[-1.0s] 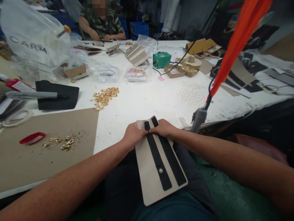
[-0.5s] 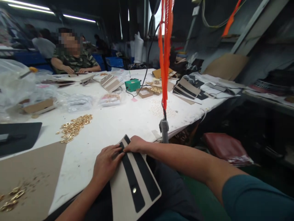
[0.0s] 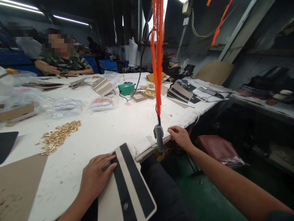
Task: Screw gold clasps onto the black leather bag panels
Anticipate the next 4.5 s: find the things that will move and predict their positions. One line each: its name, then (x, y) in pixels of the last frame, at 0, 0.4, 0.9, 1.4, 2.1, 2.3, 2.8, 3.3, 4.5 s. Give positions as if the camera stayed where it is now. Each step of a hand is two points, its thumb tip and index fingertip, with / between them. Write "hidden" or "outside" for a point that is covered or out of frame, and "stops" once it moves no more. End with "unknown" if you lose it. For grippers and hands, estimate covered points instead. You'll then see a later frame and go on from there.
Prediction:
black and beige leather bag panel with handle: (126, 187) (126, 184) (133, 200) (126, 202) (128, 201) (128, 201) (127, 200) (128, 198) (129, 200)
grey electric screwdriver: (159, 138) (159, 138) (159, 138) (159, 138) (159, 138) (159, 138) (159, 138) (158, 138) (115, 140)
left hand: (114, 163)/(115, 158) (114, 162)/(115, 157) (118, 172)/(116, 165) (115, 170)/(114, 163) (117, 168)/(115, 161) stops
right hand: (169, 130)/(168, 132) (166, 123)/(165, 122) unknown

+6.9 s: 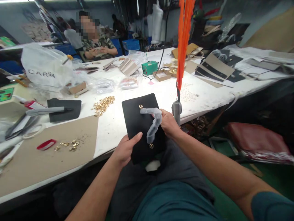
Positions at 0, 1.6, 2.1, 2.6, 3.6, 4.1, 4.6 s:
black and beige leather bag panel with handle: (143, 126) (155, 140) (248, 57) hidden hidden hidden hidden
black and beige leather bag panel with handle: (64, 110) (64, 110) (64, 110) (64, 110) (47, 114) (41, 145) (56, 188)
right hand: (155, 113)/(154, 112) (169, 137)/(168, 140) (260, 69)/(254, 76) (146, 118)/(149, 126) (64, 109)/(66, 107) (100, 120)/(102, 120) unknown

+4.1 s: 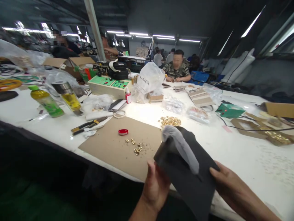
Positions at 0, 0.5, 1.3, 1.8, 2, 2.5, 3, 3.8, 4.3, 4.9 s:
black and beige leather bag panel with handle: (188, 169) outside outside outside outside outside outside hidden hidden hidden
small gold clasp: hidden hidden hidden (186, 167) (213, 215) outside outside hidden hidden outside
left hand: (151, 160)/(169, 151) (190, 212)/(187, 193) (166, 200)/(166, 193) (176, 198)/(174, 190) (195, 204)/(188, 192) outside/(227, 215) outside unknown

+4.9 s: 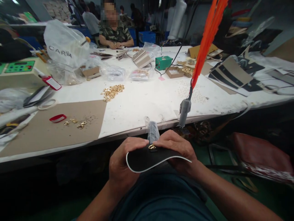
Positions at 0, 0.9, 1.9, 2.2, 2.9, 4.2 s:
black and beige leather bag panel with handle: (154, 158) (149, 145) (149, 145) (149, 144) (146, 136) (147, 130)
left hand: (147, 153)/(146, 146) (143, 127)/(142, 123) (141, 121)/(136, 113) (143, 124)/(143, 118) (145, 121)/(143, 118) (145, 121)/(143, 118)
right hand: (161, 152)/(152, 145) (145, 127)/(146, 125) (143, 122)/(147, 122) (144, 122)/(146, 122) (191, 111)/(189, 115) (195, 103)/(194, 104)

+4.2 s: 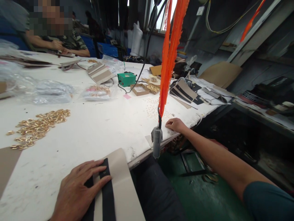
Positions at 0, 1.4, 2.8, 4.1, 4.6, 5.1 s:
black and beige leather bag panel with handle: (113, 192) outside outside outside outside outside
grey electric screwdriver: (157, 142) (157, 142) (157, 142) (129, 148) (99, 153) (99, 155)
left hand: (108, 176)/(105, 169) (108, 188)/(103, 180) (109, 183)/(103, 175) (110, 182)/(106, 174) stops
right hand: (167, 126)/(166, 127) (173, 127)/(175, 130) (107, 176)/(108, 175) (110, 161)/(120, 156) (75, 170)/(93, 167) (77, 171)/(92, 173)

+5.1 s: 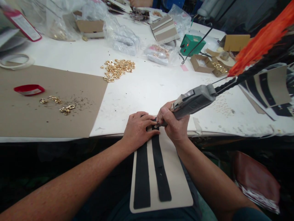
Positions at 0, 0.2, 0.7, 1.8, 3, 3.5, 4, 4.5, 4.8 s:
black and beige leather bag panel with handle: (160, 167) (159, 166) (159, 169) (159, 159) (130, 169) (130, 167) (136, 165) (155, 188) (162, 189)
grey electric screwdriver: (189, 103) (187, 103) (179, 101) (217, 130) stops
small gold clasp: hidden hidden hidden hidden hidden hidden (143, 146) (163, 184) (172, 185)
left hand: (159, 132)/(157, 124) (158, 131)/(157, 124) (157, 129)/(156, 126) (158, 133)/(158, 126) (118, 158)/(126, 150) (123, 157)/(131, 148) (130, 160)/(132, 151) (156, 197)/(151, 171) (166, 202)/(160, 177)
right hand: (161, 108)/(164, 116) (158, 110)/(162, 118) (153, 111)/(158, 116) (205, 150)/(219, 139) (71, 122)/(61, 115) (60, 111)/(60, 111) (140, 149)/(141, 143) (166, 184)/(162, 187) (173, 188)/(170, 189)

